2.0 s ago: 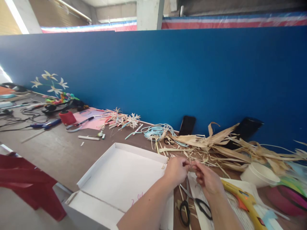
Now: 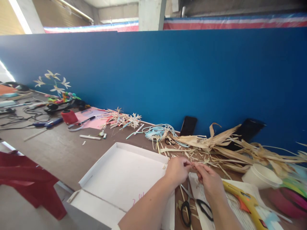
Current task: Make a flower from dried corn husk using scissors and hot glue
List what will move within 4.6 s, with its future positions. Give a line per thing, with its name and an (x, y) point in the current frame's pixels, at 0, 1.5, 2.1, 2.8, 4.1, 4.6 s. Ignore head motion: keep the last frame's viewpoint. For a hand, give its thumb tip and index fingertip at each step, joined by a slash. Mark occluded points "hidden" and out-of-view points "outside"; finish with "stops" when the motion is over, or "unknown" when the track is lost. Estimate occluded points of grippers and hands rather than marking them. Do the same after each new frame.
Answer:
left hand: (192, 165)/(192, 167) (195, 168)/(193, 167) (192, 165)/(191, 167) (186, 166)/(187, 167) (186, 169)/(186, 171) (186, 168)/(186, 170)
right hand: (196, 163)/(194, 163) (199, 163)/(197, 162) (197, 163)/(196, 162) (194, 164)/(192, 164) (218, 160)/(225, 157) (267, 205)/(276, 210)

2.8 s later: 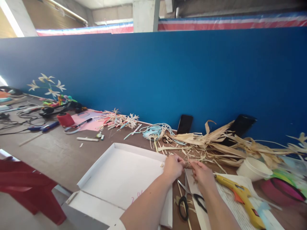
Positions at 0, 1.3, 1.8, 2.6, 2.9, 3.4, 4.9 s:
yellow hot glue gun: (240, 191) (240, 191) (240, 191) (246, 181) (257, 183) (273, 185) (215, 175)
right hand: (190, 161)/(189, 161) (212, 155)/(219, 152) (258, 195)/(267, 200) (251, 198)/(250, 193) (253, 202)/(254, 191) (254, 194)/(248, 184) (207, 183)/(209, 183)

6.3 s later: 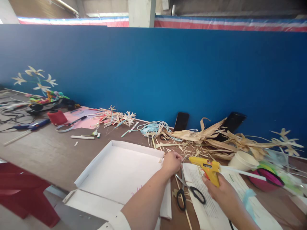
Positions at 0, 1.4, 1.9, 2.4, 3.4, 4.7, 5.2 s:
yellow hot glue gun: (210, 168) (213, 167) (213, 166) (210, 166) (203, 165) (218, 169) (235, 180)
left hand: (182, 159)/(183, 161) (183, 160)/(183, 162) (182, 160)/(183, 162) (178, 162)/(180, 164) stops
right hand: (204, 175)/(206, 176) (206, 173)/(208, 176) (206, 173)/(208, 175) (203, 173)/(206, 175) (200, 173)/(202, 174) (211, 173)/(209, 172) unknown

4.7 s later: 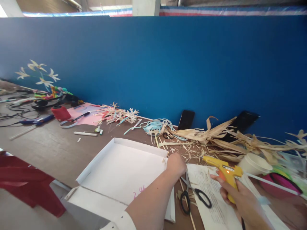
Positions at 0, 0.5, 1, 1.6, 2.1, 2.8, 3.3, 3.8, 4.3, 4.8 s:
yellow hot glue gun: (228, 172) (246, 186) (267, 202) stops
thin corn husk strip: hidden hidden hidden hidden hidden hidden (191, 155) (193, 155) (195, 157) (197, 160)
small corn husk flower: (202, 153) (202, 153) (202, 153) (202, 153) (203, 155) (205, 154) (208, 154) (204, 156) (205, 156) (206, 158)
left hand: (181, 164)/(183, 166) (181, 163)/(184, 165) (181, 163)/(183, 164) (181, 163)/(183, 165) (182, 161)/(184, 165) (184, 152)/(186, 154) (189, 154)/(191, 155) (191, 157)/(193, 158) (193, 158)/(195, 160) (195, 161)/(197, 163)

